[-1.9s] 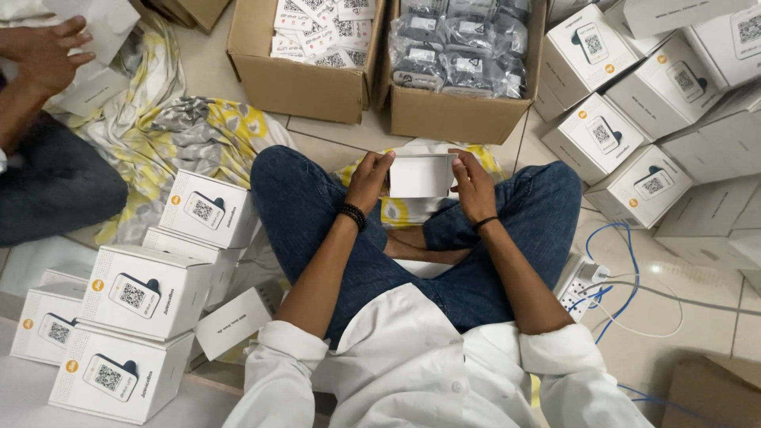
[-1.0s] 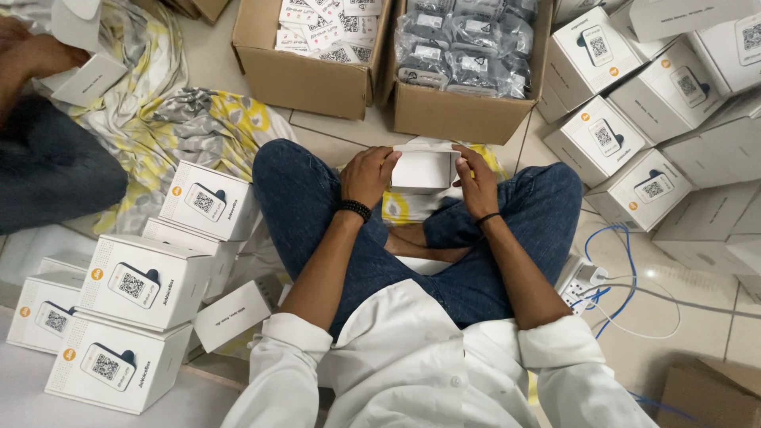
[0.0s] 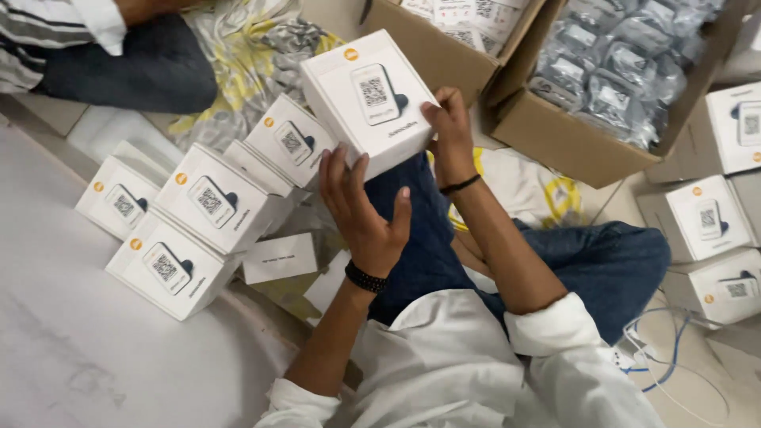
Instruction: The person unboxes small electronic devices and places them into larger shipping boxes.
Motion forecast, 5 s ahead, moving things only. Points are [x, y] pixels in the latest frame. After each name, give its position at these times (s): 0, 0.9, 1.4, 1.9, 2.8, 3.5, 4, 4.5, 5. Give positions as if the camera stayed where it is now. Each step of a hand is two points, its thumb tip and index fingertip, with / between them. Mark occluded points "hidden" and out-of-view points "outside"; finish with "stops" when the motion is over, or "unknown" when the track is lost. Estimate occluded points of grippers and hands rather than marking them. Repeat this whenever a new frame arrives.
white product box: [369, 105] [264, 141] stops
white product box: hidden hidden hidden hidden [567, 142] [520, 175] [508, 164] [518, 164] [518, 177]
dark payment device with QR face: hidden hidden hidden hidden hidden hidden [495, 187] [490, 186] [499, 205]
left hand: [409, 187]/[369, 154] [588, 208]/[602, 175] outside outside [516, 125]/[550, 139] [473, 158]/[474, 165] [469, 163]/[476, 134] [473, 149]/[483, 132] [469, 144]/[474, 138]
right hand: [427, 106]/[437, 108] [654, 147]/[649, 140] unknown

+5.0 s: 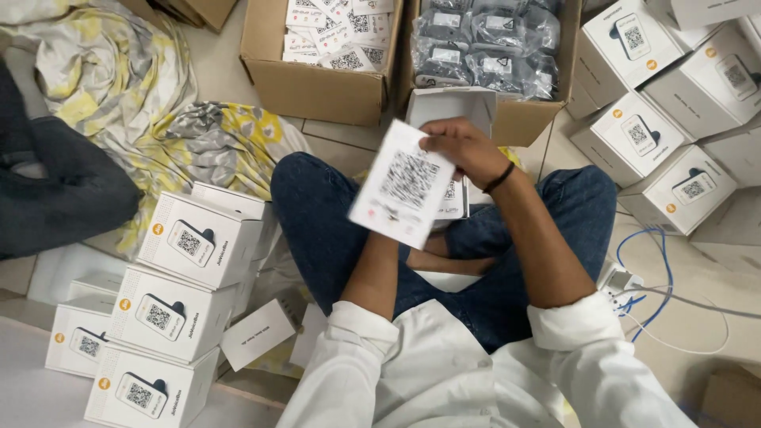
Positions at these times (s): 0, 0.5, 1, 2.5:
white product box: [453, 166] [447, 165] [444, 163] [462, 144]
dark payment device with QR face: [449, 196] [443, 180] [440, 197] [525, 136]
left hand: [399, 152]/[401, 143] [412, 150]/[411, 143] [415, 146]/[414, 138] [531, 168]/[527, 86]
right hand: [426, 136]/[417, 141] [466, 135]/[456, 129] [427, 171]/[422, 151] [580, 84]/[552, 104]

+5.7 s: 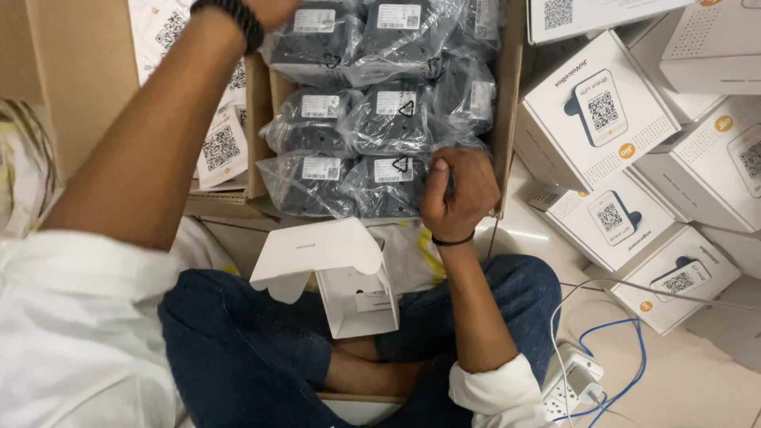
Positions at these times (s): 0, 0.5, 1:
white product box: [351, 289] [351, 289] [342, 303]
right hand: [445, 158]/[437, 157] [441, 168]/[437, 164] [408, 259]/[387, 244]

